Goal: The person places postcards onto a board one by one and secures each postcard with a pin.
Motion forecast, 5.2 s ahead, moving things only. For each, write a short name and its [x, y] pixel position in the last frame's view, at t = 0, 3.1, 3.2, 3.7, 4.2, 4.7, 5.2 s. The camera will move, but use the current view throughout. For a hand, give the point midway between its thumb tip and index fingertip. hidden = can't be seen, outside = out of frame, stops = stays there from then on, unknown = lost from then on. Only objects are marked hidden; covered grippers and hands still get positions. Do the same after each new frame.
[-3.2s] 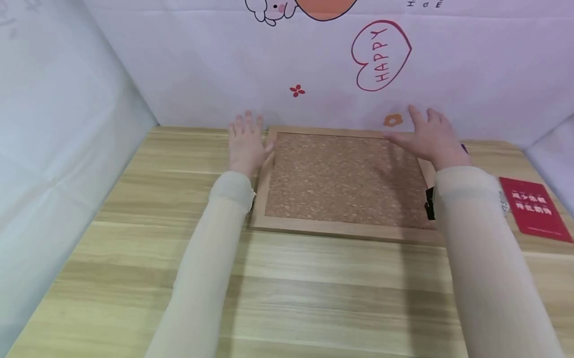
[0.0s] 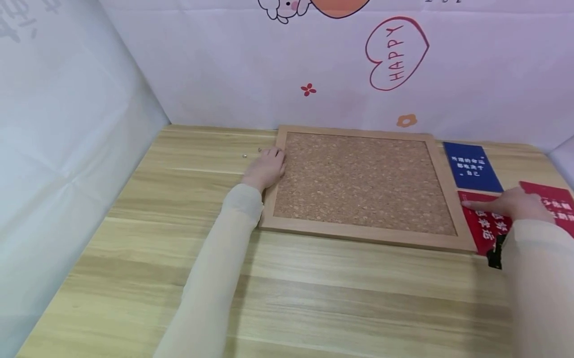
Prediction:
red postcard with large white Chinese characters: [489, 224] hidden [470, 190] [433, 179] [396, 177] [369, 180] [350, 180]

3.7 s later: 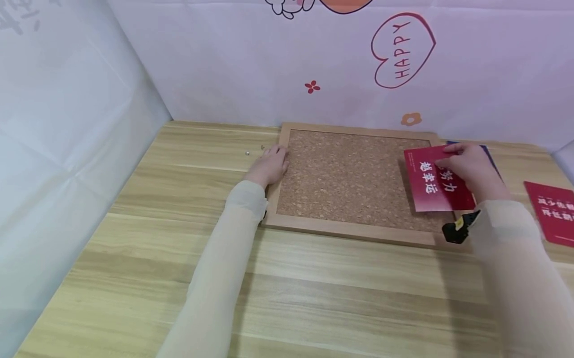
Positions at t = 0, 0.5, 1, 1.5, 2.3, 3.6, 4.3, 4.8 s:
red postcard with large white Chinese characters: [439, 178] [401, 176] [372, 179] [354, 179] [337, 183] [310, 186] [305, 185] [304, 185]
right hand: [446, 154] [406, 153] [378, 156] [361, 157] [347, 164] [324, 168] [319, 168] [318, 168]

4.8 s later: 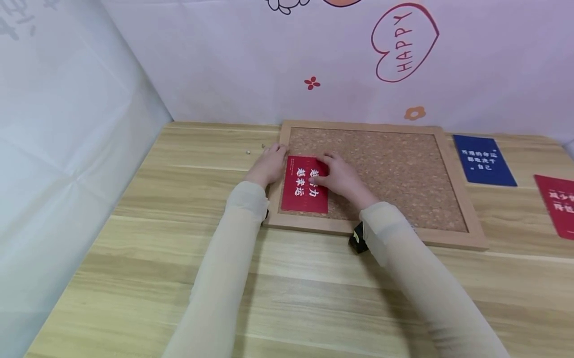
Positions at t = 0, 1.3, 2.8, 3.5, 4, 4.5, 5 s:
left hand: [294, 151] [294, 151] [294, 151] [290, 147] [257, 146] [254, 152] [254, 156]

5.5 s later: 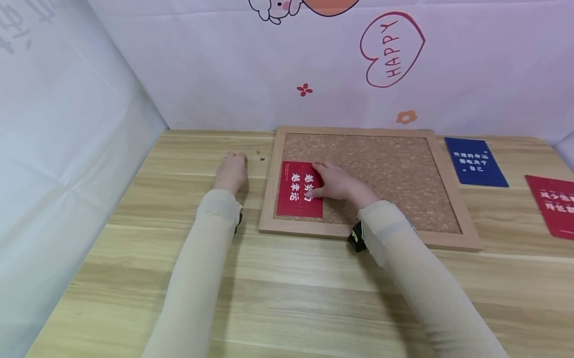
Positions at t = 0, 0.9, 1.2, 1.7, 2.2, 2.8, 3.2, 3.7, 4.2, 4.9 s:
small metal thumbtack: hidden hidden hidden hidden [282, 152] [300, 159] [304, 164] stops
left hand: [250, 163] [248, 167] [249, 169] [260, 162] [287, 153] [307, 155] [309, 160] stops

